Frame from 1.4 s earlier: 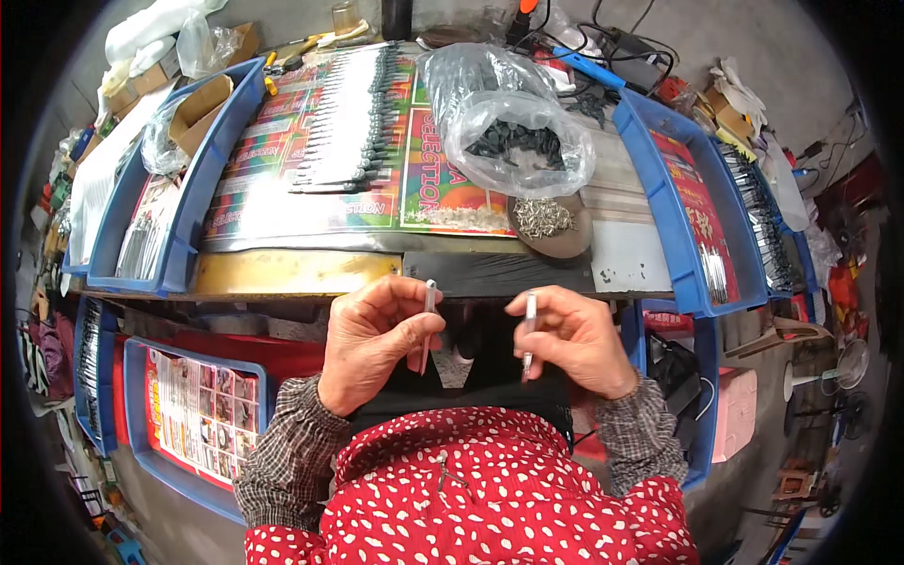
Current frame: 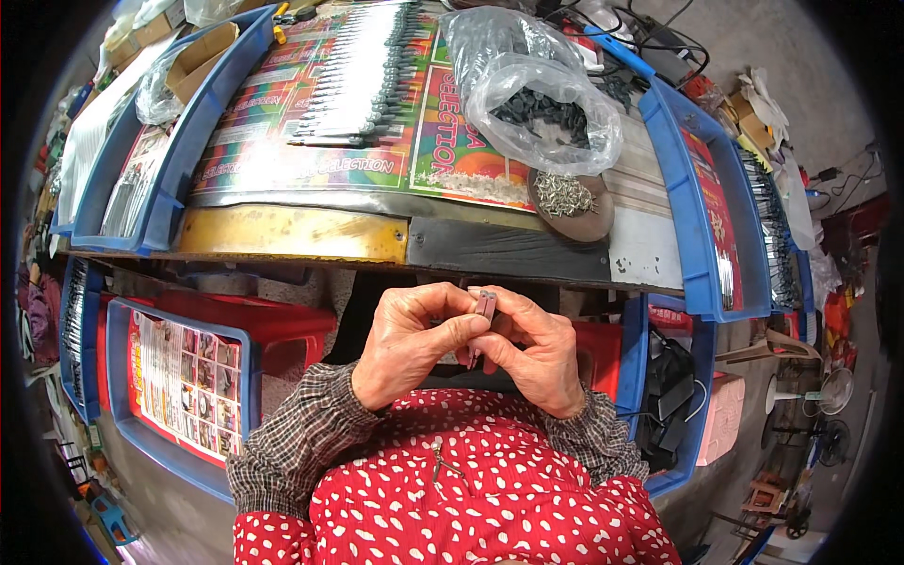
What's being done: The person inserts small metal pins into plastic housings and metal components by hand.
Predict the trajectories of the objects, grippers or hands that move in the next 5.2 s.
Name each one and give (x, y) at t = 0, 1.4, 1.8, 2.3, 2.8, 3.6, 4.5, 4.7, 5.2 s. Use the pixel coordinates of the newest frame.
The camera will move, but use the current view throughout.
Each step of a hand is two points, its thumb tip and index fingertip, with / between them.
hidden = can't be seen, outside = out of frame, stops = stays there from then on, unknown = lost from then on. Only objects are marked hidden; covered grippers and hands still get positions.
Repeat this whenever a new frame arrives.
silver metal strip: (476, 322) (482, 282) (488, 241) (463, 247) (460, 246) (480, 296) (475, 329) (474, 335) (476, 346)
silver metal strip: (484, 322) (488, 286) (491, 245) (466, 250) (463, 249) (482, 300) (476, 331) (475, 338) (477, 348)
black plastic housing: hidden hidden hidden hidden hidden (524, 278) (502, 322) (495, 330) (491, 342)
left hand: (481, 320)/(481, 319) (504, 263)/(500, 262) (497, 253)/(494, 226) (459, 259)/(460, 237) (454, 257)/(457, 236) (474, 308)/(482, 281) unknown
right hand: (473, 340)/(476, 285) (520, 245)/(506, 229) (506, 235)/(504, 218) (570, 131)/(577, 124) (564, 124)/(574, 119) (536, 283)/(528, 260) (511, 313)/(502, 303) (503, 323)/(493, 314) (499, 345)/(491, 329)

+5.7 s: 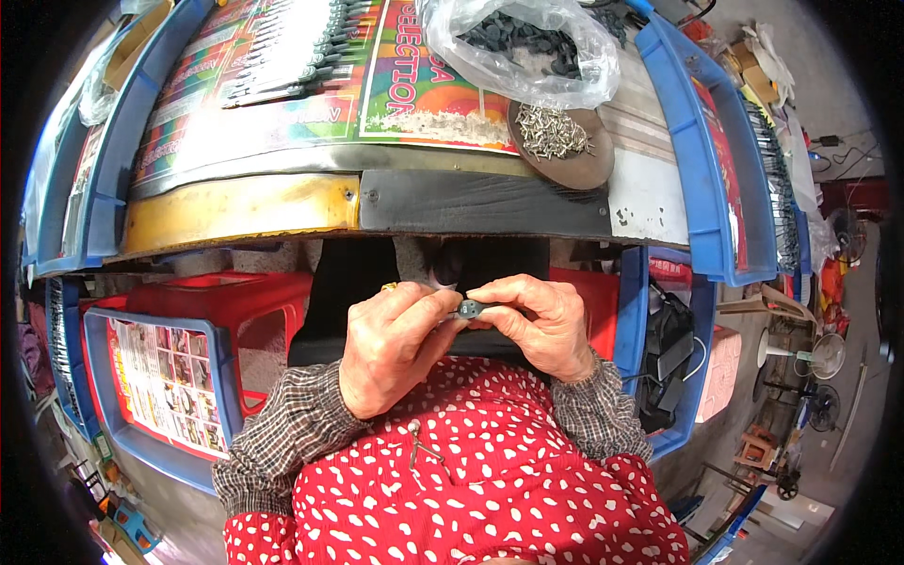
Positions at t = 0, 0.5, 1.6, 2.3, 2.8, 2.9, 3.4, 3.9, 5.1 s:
silver metal strip: (453, 315) (449, 308) (422, 266) (433, 281) (450, 299) (451, 300) hidden hidden (438, 272)
silver metal strip: (455, 318) (450, 310) (423, 268) (435, 283) (451, 301) (452, 301) hidden hidden (440, 273)
black plastic housing: (470, 309) (469, 299) (448, 255) (461, 271) (470, 291) (470, 290) (466, 288) (469, 284) (458, 264)
small metal pin: hidden hidden hidden (562, 193) (470, 278) (470, 280) hidden hidden hidden
left hand: (452, 322)/(457, 299) (449, 313)/(457, 288) (423, 271)/(429, 241) (433, 290)/(439, 260) (446, 311)/(455, 279) (449, 309)/(455, 282) (448, 303)/(455, 279) (442, 295)/(457, 268) (434, 280)/(440, 256)
right hand: (479, 313)/(471, 293) (478, 305)/(472, 286) (543, 194)/(562, 158) (571, 198)/(577, 189) (479, 285)/(486, 273) (480, 284)/(486, 272) (477, 287)/(482, 270) (478, 295)/(484, 265) (566, 194)/(570, 182)

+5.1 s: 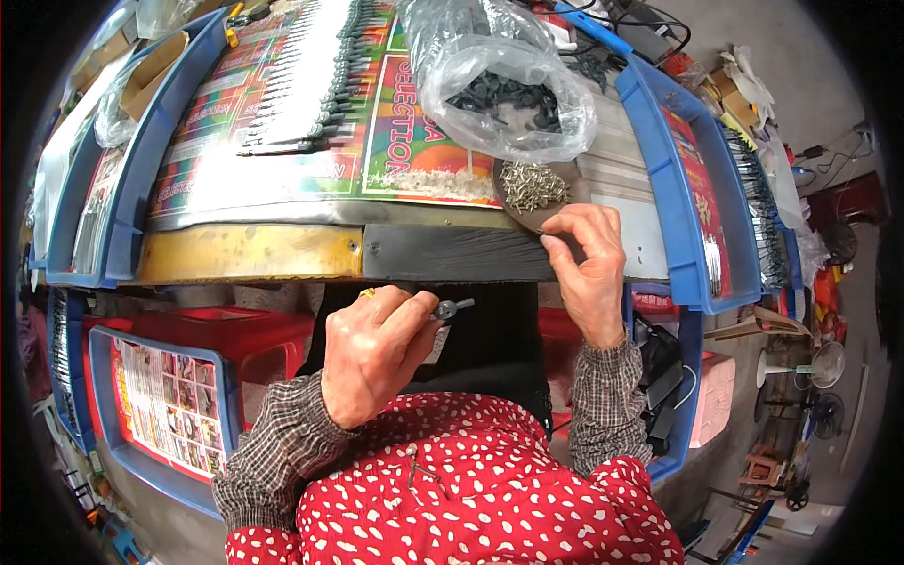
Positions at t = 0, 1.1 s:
left hand: (427, 324)/(432, 303) (434, 339)/(437, 320)
right hand: (547, 243)/(549, 231) (468, 335)/(463, 310)

